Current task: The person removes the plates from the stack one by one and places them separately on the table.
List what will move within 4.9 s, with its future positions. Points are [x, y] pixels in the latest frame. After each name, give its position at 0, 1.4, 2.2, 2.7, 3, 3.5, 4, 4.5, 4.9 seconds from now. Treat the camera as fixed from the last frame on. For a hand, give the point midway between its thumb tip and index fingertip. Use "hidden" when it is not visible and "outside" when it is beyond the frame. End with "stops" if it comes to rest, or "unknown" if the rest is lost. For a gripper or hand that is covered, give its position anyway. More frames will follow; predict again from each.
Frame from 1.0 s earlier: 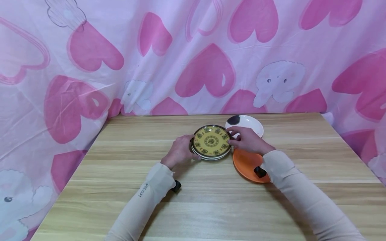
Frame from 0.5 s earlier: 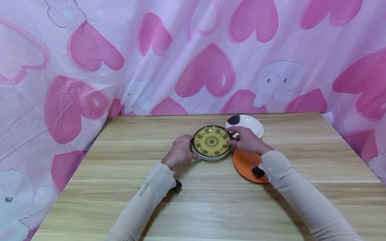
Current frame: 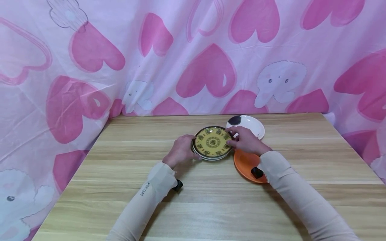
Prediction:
yellow patterned plate with dark rim: [213, 141] [218, 141] [219, 139] [220, 137] [222, 135] [222, 135] [222, 137] [222, 142] [222, 145]
right hand: [227, 138] [228, 138] [228, 135] [230, 134] [232, 132] [232, 132] [232, 133] [232, 136] [230, 140]

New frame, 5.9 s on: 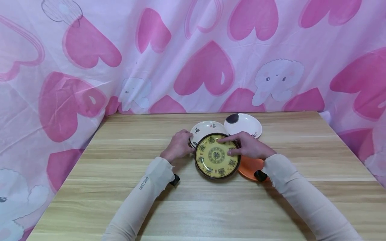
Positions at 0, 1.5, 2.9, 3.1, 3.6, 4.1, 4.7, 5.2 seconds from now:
yellow patterned plate with dark rim: [218, 156] [212, 169] [211, 171] [211, 171] [210, 171] [208, 175] stops
right hand: [223, 149] [215, 160] [215, 164] [215, 164] [215, 165] [215, 165] [215, 168] [216, 169]

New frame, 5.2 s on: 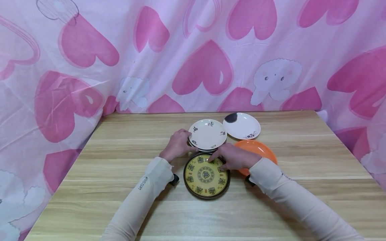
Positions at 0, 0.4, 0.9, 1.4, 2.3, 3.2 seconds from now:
left hand: [195, 144] [194, 144] [189, 145] [189, 137] [191, 137] unknown
right hand: [215, 168] [215, 165] [219, 141] [229, 131] [222, 136] unknown

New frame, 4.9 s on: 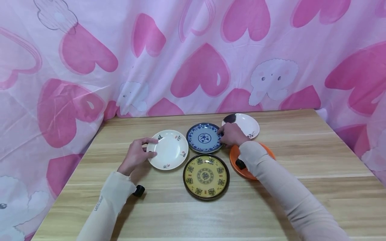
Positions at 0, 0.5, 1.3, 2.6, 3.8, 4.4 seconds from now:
white plate with small flower prints: [168, 149] [164, 157] [160, 168] [160, 173] stops
left hand: [156, 148] [153, 154] [151, 164] [150, 168] [158, 150] unknown

